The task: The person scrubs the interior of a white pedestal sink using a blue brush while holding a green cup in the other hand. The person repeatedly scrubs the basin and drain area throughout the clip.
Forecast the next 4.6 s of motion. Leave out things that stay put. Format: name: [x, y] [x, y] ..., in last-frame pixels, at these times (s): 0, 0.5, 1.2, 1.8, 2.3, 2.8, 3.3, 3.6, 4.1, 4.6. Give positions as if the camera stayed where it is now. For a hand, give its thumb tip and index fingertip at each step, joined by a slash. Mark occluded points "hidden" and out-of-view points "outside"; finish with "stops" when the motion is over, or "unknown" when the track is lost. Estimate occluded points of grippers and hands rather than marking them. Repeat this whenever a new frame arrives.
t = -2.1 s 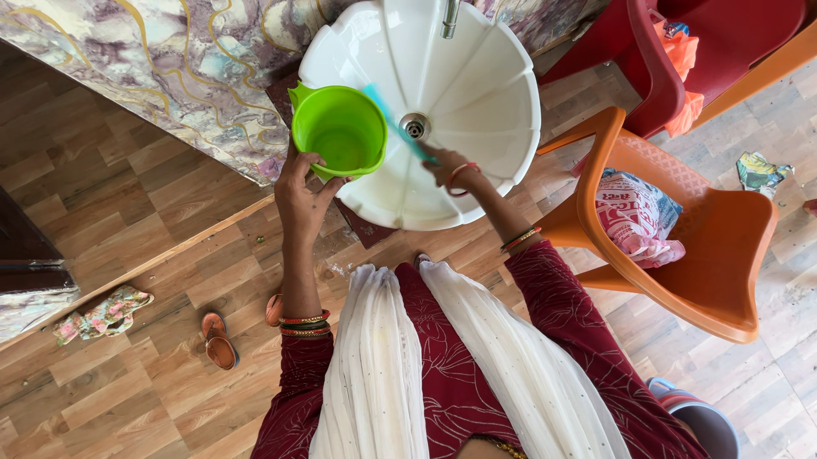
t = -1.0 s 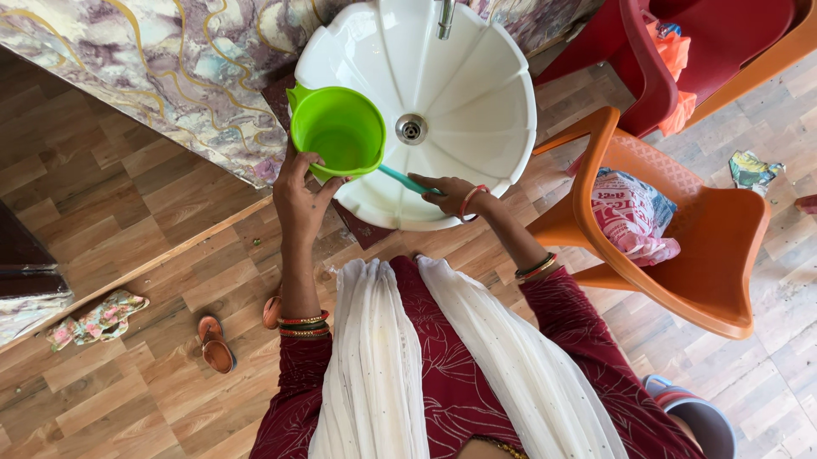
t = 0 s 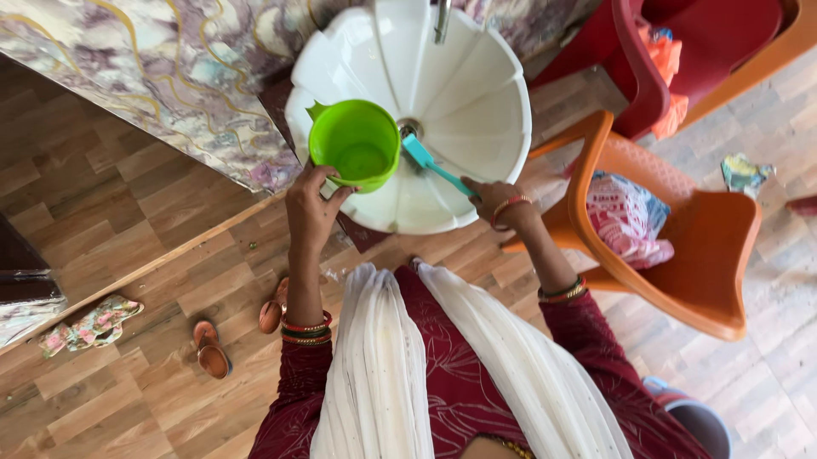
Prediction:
green plastic cup: [354, 144] [332, 130] [313, 136] stops
blue scrub brush: [434, 164] [447, 148] [465, 134] [457, 141] [464, 130] [449, 99] [431, 88] [379, 143] [370, 114] [386, 119]
left hand: [351, 189]/[334, 173] [338, 175]/[316, 161] [325, 182]/[302, 170] [322, 186]/[299, 174] [319, 187]/[300, 172] [329, 183]/[303, 175] stops
right hand: [470, 194]/[462, 173] [478, 185]/[471, 163] [494, 182]/[489, 154] [487, 185]/[481, 157] [490, 176]/[485, 149] [474, 144]/[473, 119] [452, 138]/[453, 110] [417, 169]/[405, 142] [408, 156]/[403, 130] [419, 163]/[413, 136]

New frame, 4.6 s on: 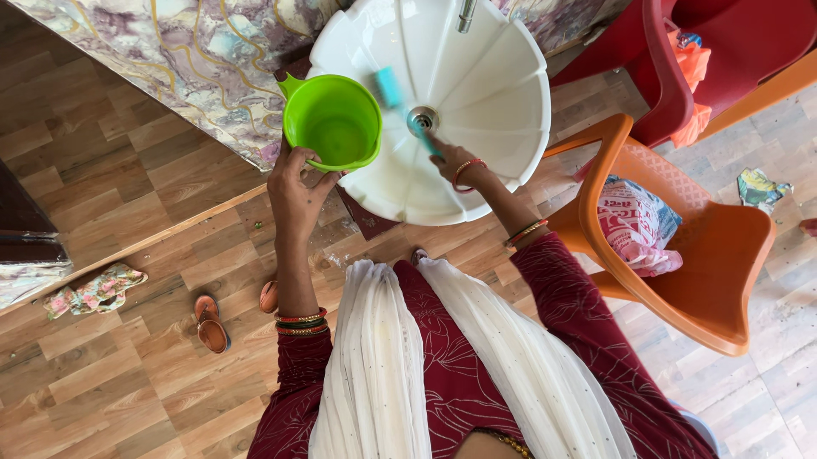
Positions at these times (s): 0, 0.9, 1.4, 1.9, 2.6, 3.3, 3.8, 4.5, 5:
blue scrub brush: [405, 111] [464, 76] [473, 83] [463, 105] [471, 124] [426, 175] [448, 162] [394, 155] [392, 127]
right hand: [433, 158]/[430, 130] [466, 135]/[478, 107] [477, 144]/[485, 116] [482, 155]/[486, 128] [487, 171]/[486, 145] [464, 209]/[453, 184] [476, 198]/[469, 172] [442, 184]/[430, 160] [430, 162]/[423, 134]

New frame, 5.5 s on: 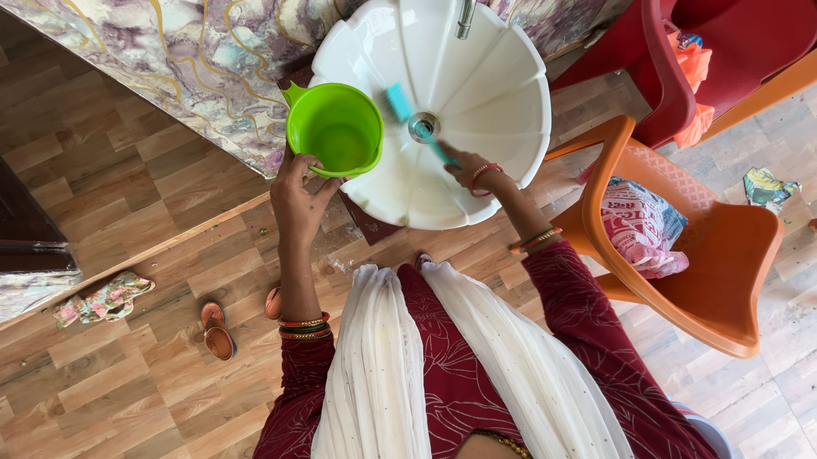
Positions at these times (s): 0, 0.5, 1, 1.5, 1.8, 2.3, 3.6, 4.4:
blue scrub brush: [416, 124] [412, 131] [461, 108] [482, 99] [422, 163] [421, 174] [504, 122] [411, 154]
right hand: [448, 165]/[443, 136] [447, 172]/[439, 146] [478, 157]/[481, 128] [488, 158]/[494, 128] [470, 190]/[458, 167] [467, 200]/[457, 178] [523, 169]/[527, 140] [451, 186]/[442, 161]

